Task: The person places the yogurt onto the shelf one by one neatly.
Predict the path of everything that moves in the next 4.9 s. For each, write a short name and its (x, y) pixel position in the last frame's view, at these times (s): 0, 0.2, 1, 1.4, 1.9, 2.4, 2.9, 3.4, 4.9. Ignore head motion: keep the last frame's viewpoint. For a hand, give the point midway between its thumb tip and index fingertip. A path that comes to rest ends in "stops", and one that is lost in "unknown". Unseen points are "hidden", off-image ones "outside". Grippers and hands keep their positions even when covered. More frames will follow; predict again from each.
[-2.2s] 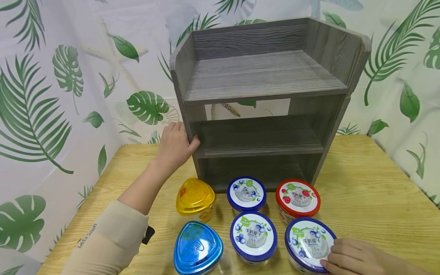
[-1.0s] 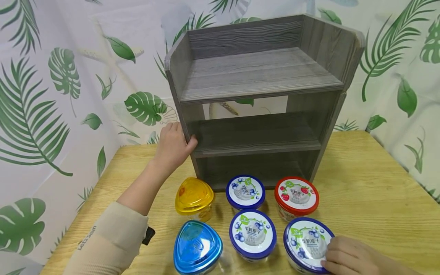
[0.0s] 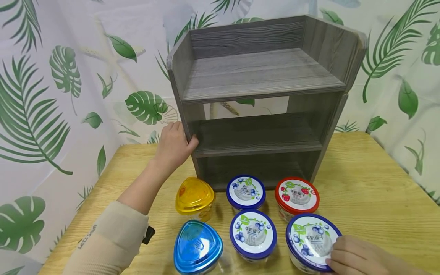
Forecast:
blue-lidded blueberry yogurt tub: (313, 244) (315, 238) (312, 220) (304, 217) (293, 208) (282, 196) (273, 187) (250, 175) (237, 142)
right hand: (327, 264) (327, 258) (327, 243) (320, 240) (306, 227) (295, 212) (287, 203) (265, 191) (250, 154)

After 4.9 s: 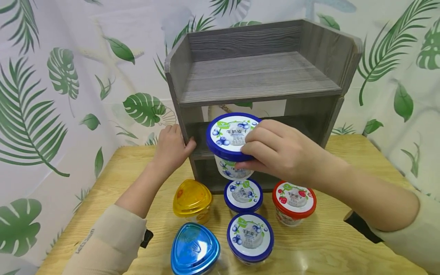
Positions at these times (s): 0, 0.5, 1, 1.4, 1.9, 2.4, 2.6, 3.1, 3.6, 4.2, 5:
blue-lidded blueberry yogurt tub: (234, 145) (232, 115) (223, 95) (223, 83) (222, 78) (220, 73) (218, 73) (207, 70) (203, 69) stops
right hand: (246, 157) (245, 127) (240, 107) (233, 84) (229, 74) (223, 71) (220, 70) (211, 68) (207, 65) (204, 63) (203, 64)

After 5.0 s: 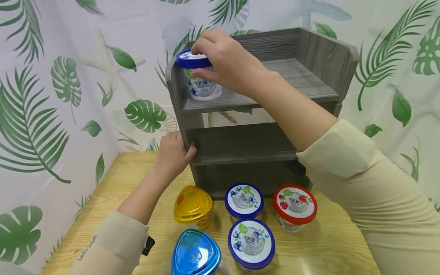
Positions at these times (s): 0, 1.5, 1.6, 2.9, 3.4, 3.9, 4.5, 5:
right hand: (203, 71) (226, 90) (226, 93) (235, 123) (235, 130) (240, 135) (245, 143) (251, 149)

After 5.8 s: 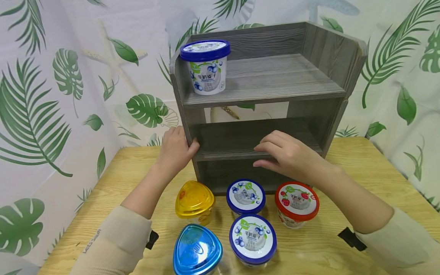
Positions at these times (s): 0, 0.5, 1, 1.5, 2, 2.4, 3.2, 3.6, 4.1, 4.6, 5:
right hand: (260, 158) (263, 166) (263, 179) (271, 188) (278, 196) (282, 201) (288, 207) (294, 209) (300, 214) stops

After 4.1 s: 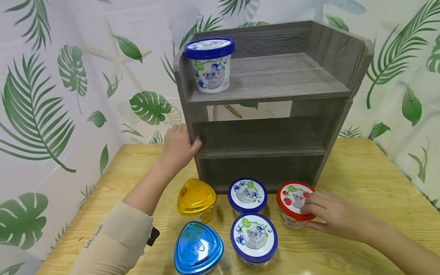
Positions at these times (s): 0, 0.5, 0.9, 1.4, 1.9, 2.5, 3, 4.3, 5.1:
red-lidded strawberry yogurt tub: (297, 204) (297, 204) (297, 205) (297, 204) (298, 204) (299, 201) (300, 198) (292, 193) (281, 191)
right hand: (302, 213) (306, 213) (306, 213) (306, 213) (307, 213) (309, 210) (312, 207) (310, 204) (301, 204)

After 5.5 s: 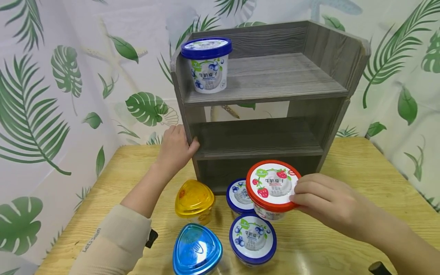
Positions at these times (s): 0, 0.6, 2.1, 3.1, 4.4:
red-lidded strawberry yogurt tub: (273, 189) (271, 182) (259, 141) (252, 110) hidden
right hand: (295, 202) (294, 193) (285, 151) (280, 114) unknown

